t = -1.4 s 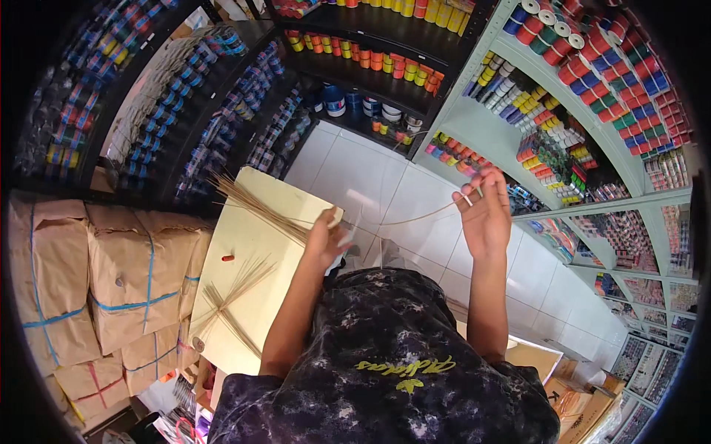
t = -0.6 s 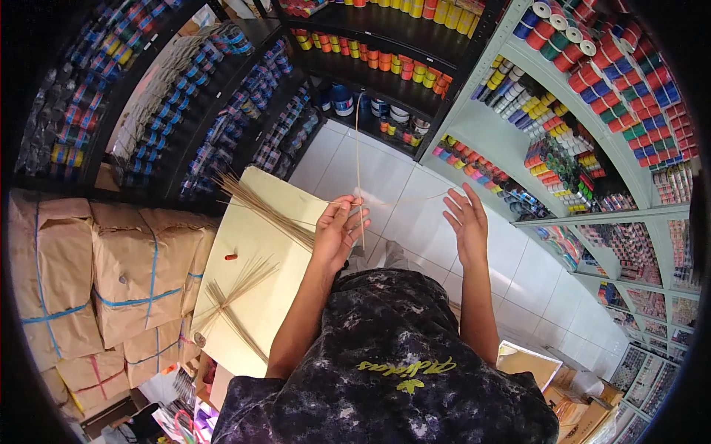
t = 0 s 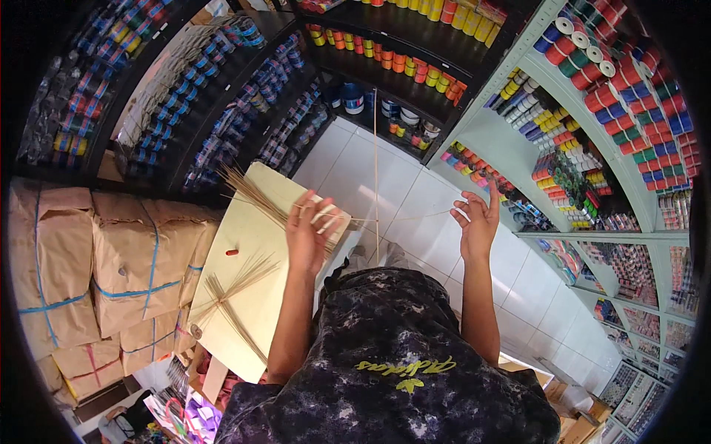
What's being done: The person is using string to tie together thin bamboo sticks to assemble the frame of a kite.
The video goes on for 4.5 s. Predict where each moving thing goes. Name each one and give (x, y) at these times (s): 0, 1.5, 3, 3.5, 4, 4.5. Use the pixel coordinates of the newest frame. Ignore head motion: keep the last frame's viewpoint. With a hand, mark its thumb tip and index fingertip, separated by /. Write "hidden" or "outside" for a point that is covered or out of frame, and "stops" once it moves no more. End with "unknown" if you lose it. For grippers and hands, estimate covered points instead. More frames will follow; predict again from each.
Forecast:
cross-shaped bamboo kite frame: (377, 221) (368, 242) (367, 260) (368, 258) stops
left hand: (314, 203)/(317, 192) (282, 230)/(258, 203) (282, 248)/(267, 203) (285, 248)/(273, 202) (283, 242)/(276, 200) (283, 241)/(279, 198)
right hand: (473, 197)/(491, 181) (457, 191)/(459, 158) (459, 212)/(452, 177) (458, 210)/(448, 177) (457, 208)/(446, 176) (455, 204)/(444, 176)

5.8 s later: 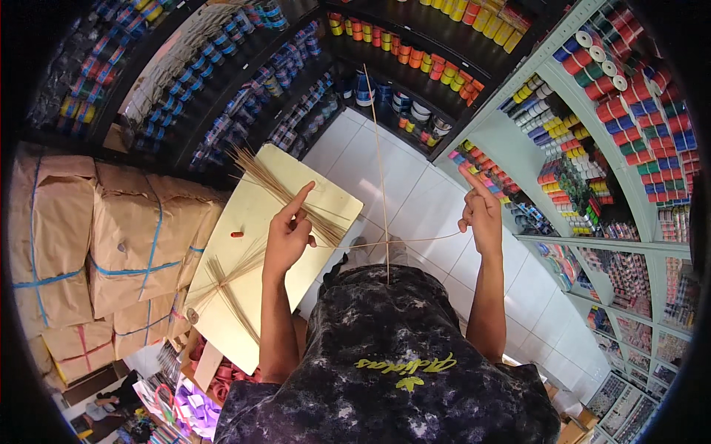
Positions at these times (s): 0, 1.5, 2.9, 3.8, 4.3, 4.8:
cross-shaped bamboo kite frame: (388, 242) (395, 227) (399, 239) stops
left hand: (305, 226)/(311, 184) (297, 205)/(283, 182) (382, 112)/(388, 101) (350, 113)/(359, 130) (343, 117)/(345, 109) (343, 113)/(343, 105)
right hand: (472, 198)/(463, 171) (489, 194)/(493, 180) (409, 246)/(398, 236) (406, 235)/(395, 229) (401, 241)/(389, 235) (401, 241)/(389, 234)

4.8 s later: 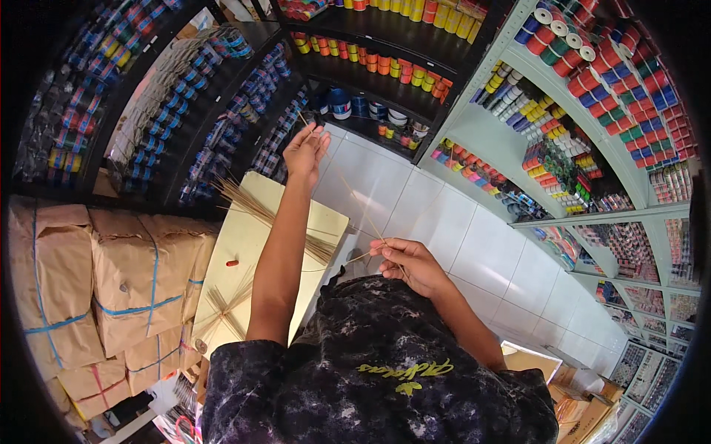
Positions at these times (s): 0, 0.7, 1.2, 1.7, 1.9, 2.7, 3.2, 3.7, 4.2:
left hand: (315, 133)/(315, 124) (316, 127)/(315, 119) (313, 130)/(322, 134) (351, 173)/(360, 164) (354, 176)/(360, 162) (358, 178)/(365, 166) (358, 179)/(363, 167) (355, 186)/(369, 185) (367, 197)/(374, 185)

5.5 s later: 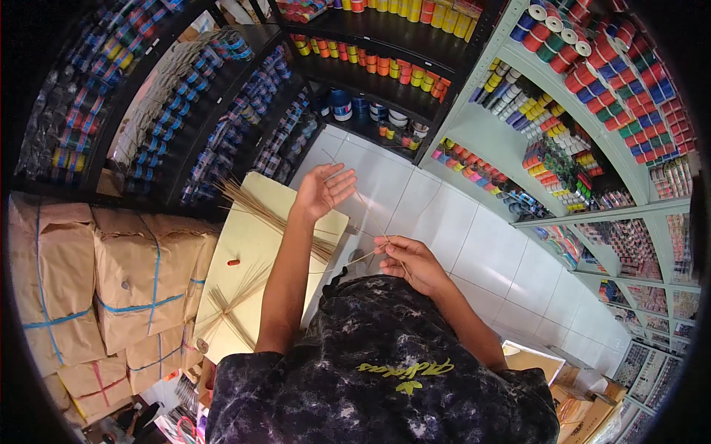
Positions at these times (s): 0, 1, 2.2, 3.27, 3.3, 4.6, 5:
left hand: (330, 166)/(344, 166) (326, 163)/(329, 153) (315, 142)/(312, 133) (304, 141)/(318, 137) (305, 140)/(318, 137) (305, 146)/(328, 154) (306, 159)/(327, 174)

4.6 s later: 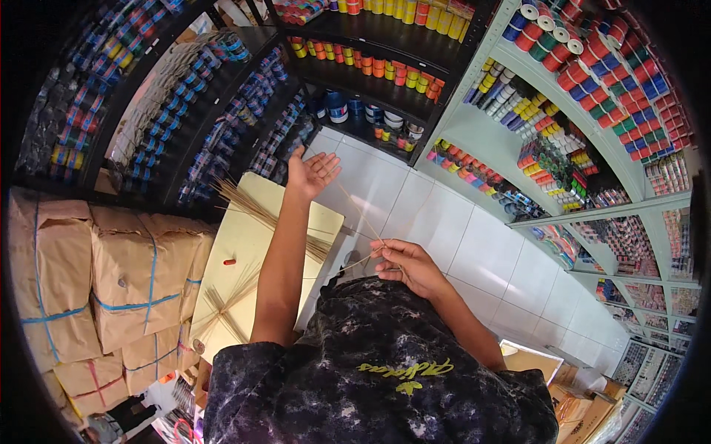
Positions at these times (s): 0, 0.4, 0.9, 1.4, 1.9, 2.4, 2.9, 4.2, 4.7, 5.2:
cross-shaped bamboo kite frame: (382, 245) (386, 239) (390, 234) (391, 227) (392, 214) (387, 217) (387, 218) (371, 226) (336, 229) (335, 228)
left hand: (301, 146)/(324, 154) (303, 159)/(324, 174) (296, 160)/(311, 171) (267, 188)/(269, 181) (292, 232)/(298, 227) (322, 226)/(328, 220) (350, 245)/(354, 247) (368, 224)/(372, 216) (333, 230)/(337, 220) (333, 231)/(338, 222)
right hand: (386, 250)/(373, 245) (391, 242)/(379, 238) (393, 238)/(382, 234) (392, 235)/(382, 225) (394, 222)/(381, 211) (387, 227)/(375, 216) (387, 227)/(376, 216) (368, 244)/(360, 244) (437, 181)/(433, 168) (430, 183)/(428, 165)

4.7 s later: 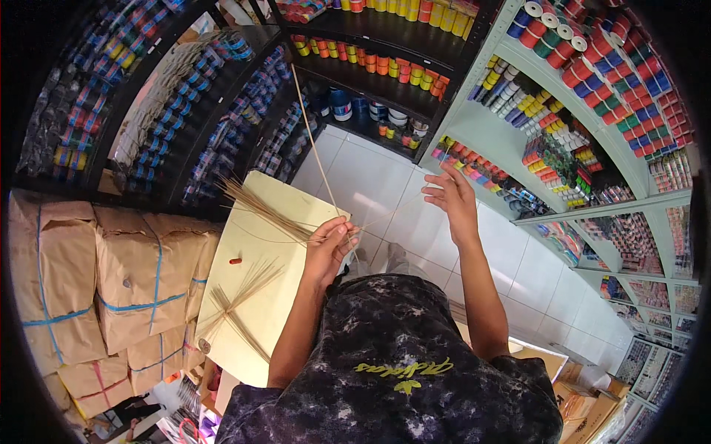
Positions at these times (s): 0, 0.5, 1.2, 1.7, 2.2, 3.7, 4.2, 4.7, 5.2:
cross-shaped bamboo kite frame: (343, 226) (342, 226) (346, 222) (347, 222) (347, 222) (362, 208) (381, 209) (380, 201) (372, 201)
right hand: (444, 178)/(440, 165) (437, 180)/(435, 162) (440, 180)/(437, 163) (440, 182)/(437, 164) (441, 183)/(439, 165) (424, 201)/(419, 189) (415, 206)/(408, 200) (422, 200)/(416, 193) (434, 195)/(428, 188)

